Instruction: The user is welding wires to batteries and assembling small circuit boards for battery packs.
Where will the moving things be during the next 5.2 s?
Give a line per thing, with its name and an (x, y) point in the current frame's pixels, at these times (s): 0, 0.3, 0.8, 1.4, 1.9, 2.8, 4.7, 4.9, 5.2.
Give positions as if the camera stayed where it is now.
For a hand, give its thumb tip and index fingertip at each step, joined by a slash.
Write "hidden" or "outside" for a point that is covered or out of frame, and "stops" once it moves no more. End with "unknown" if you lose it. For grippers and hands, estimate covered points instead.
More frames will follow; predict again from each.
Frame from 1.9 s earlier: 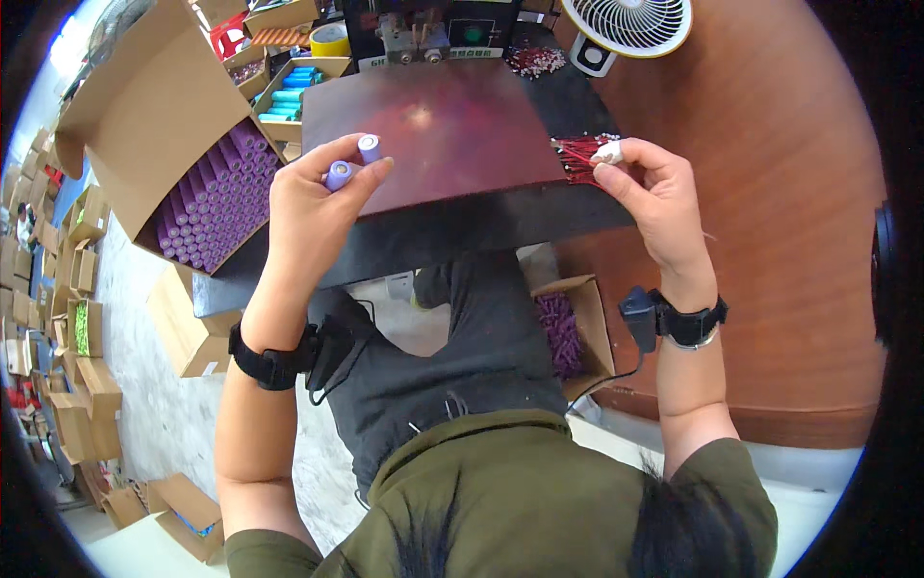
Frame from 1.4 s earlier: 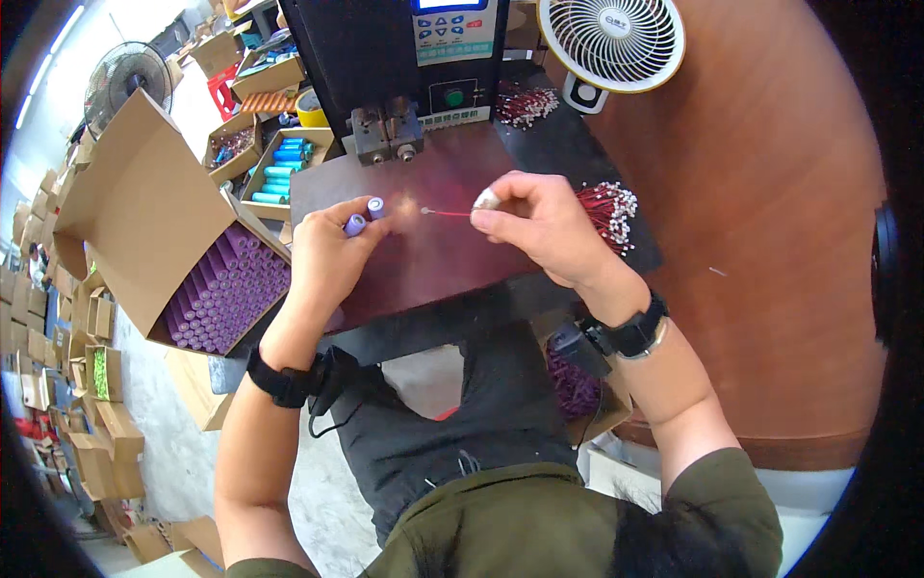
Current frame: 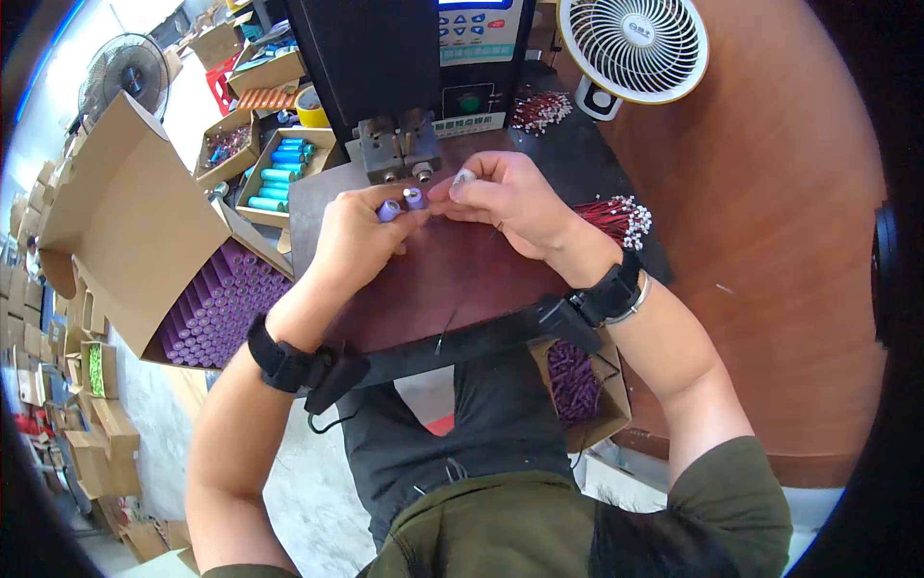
pair of purple batteries: (401, 205) (378, 231) (369, 230) (359, 325) (402, 236) (404, 209) hidden hidden (404, 206)
red and black wire lead: (445, 195) (441, 204) (443, 208) (467, 218) (448, 200) (439, 190) stops
left hand: (420, 216)/(412, 202) (392, 241)/(393, 225) (380, 238)/(383, 208) (385, 332)/(376, 310) (414, 235)/(398, 221) (418, 212)/(401, 198) unknown
right hand: (451, 190)/(454, 193) (457, 197)/(457, 199) (461, 204)/(458, 204) (481, 212)/(480, 216) (466, 203)/(464, 207) (450, 179)/(453, 187) stops

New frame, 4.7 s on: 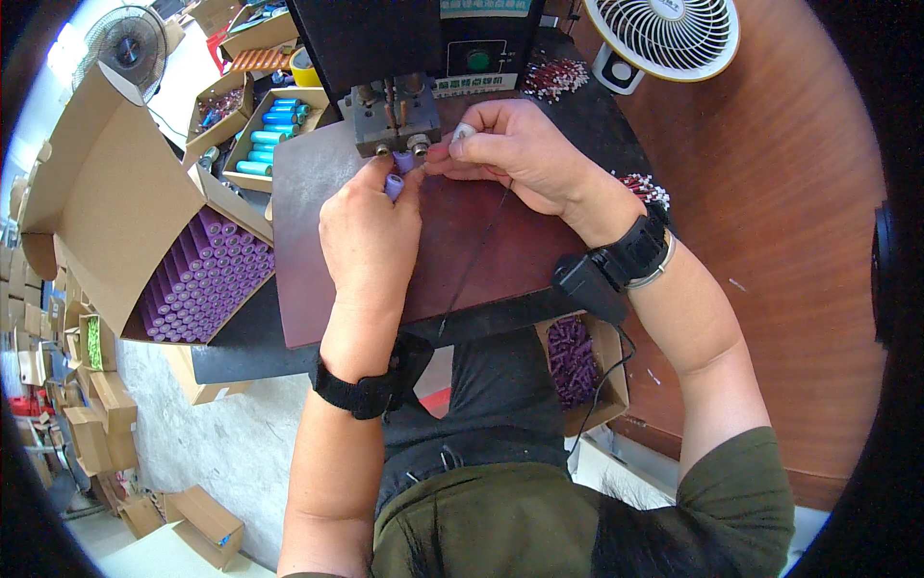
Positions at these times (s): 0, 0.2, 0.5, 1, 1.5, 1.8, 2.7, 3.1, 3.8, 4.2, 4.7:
pair of purple batteries: hidden hidden (399, 170) (399, 173) (401, 175) (401, 178) (401, 176) (394, 189) (398, 179) stops
right hand: (453, 142)/(457, 149) (452, 142)/(456, 149) (452, 145)/(456, 149) (452, 146)/(457, 151) (455, 146)/(457, 151) (452, 147)/(454, 151) (453, 148)/(457, 150) (445, 159)/(452, 165) (449, 152)/(451, 156) (453, 145)/(454, 150) (454, 146)/(455, 151)

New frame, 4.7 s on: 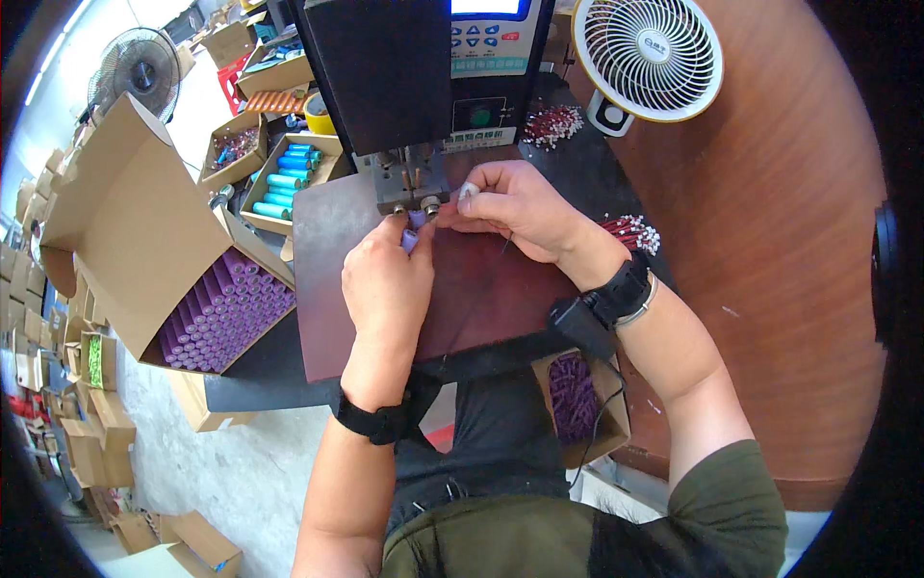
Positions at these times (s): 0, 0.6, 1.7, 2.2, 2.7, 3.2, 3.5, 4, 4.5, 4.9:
pair of purple batteries: (413, 230) (415, 230) (478, 416) (465, 399) (481, 388) (484, 378) (480, 378) (501, 381) (490, 397) (480, 430)
red and black wire lead: (449, 210) (450, 210) hidden (534, 356) (541, 355) (542, 346) (540, 344) (558, 351) (550, 367) (543, 390)
left hand: (426, 229)/(406, 224) (429, 228)/(410, 224) (502, 433)/(502, 386) (492, 416)/(484, 364) (505, 406)/(499, 360) (506, 394)/(499, 355) (504, 394)/(497, 355) (518, 401)/(513, 361) (514, 408)/(508, 370) (509, 443)/(504, 407)
right hand: (460, 202)/(461, 206) (462, 200)/(465, 202) (522, 385)/(529, 377) (555, 367)/(562, 339) (575, 351)/(585, 332) (572, 343)/(583, 322) (570, 338)/(579, 315) (583, 347)/(590, 334) (572, 361)/(576, 355) (568, 385)/(572, 378)

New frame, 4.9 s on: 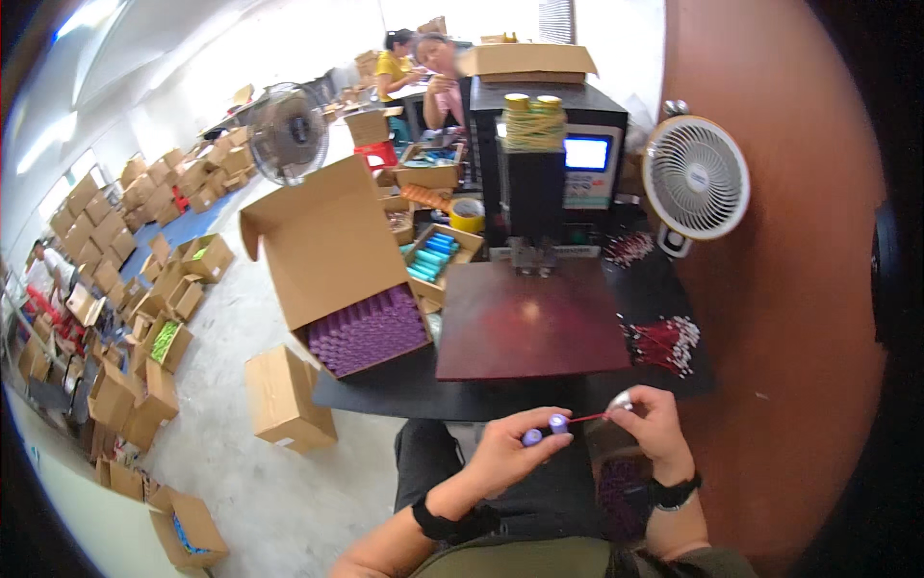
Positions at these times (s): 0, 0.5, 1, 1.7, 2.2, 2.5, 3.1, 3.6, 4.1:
pair of purple batteries: (546, 431) (536, 458) (527, 495) (549, 447) (576, 397) (574, 400) (555, 353) (514, 300) (488, 307)
red and black wire lead: (593, 418) (588, 442) (569, 477) (603, 434) (606, 392) (596, 368) (579, 326) (567, 299) (555, 303)
left hand: (564, 442)/(565, 418) (557, 470)/(558, 446) (540, 502)/(543, 482) (561, 457)/(560, 432) (588, 406)/(583, 381) (586, 406)/(583, 380) (558, 358)/(548, 343) (526, 312)/(519, 301) (498, 319)/(496, 307)
right hand: (612, 415)/(615, 411) (607, 441)/(609, 436) (585, 470)/(586, 467) (615, 439)/(619, 412) (618, 419)/(630, 388) (609, 400)/(604, 380) (635, 361)/(632, 356) (568, 300)/(567, 302) (557, 301)/(556, 305)

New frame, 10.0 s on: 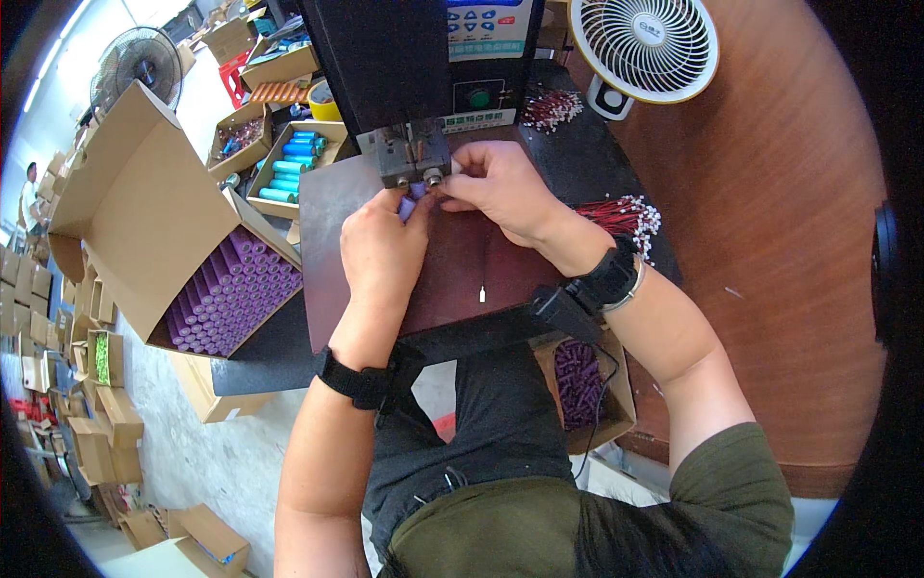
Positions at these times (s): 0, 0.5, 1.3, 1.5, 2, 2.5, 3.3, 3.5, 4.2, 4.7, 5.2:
pair of purple batteries: (411, 196) (411, 197) (397, 245) (408, 258) (396, 225) (404, 200) (411, 196) stops
red and black wire lead: (484, 238) (483, 237) (473, 226) (474, 232) (487, 215) (488, 223) (495, 228) stops
right hand: (436, 178)/(437, 183) (436, 180)/(438, 183) (511, 322)/(496, 309) (514, 320)/(513, 308) (490, 192)/(487, 187) (460, 166)/(460, 172) stops

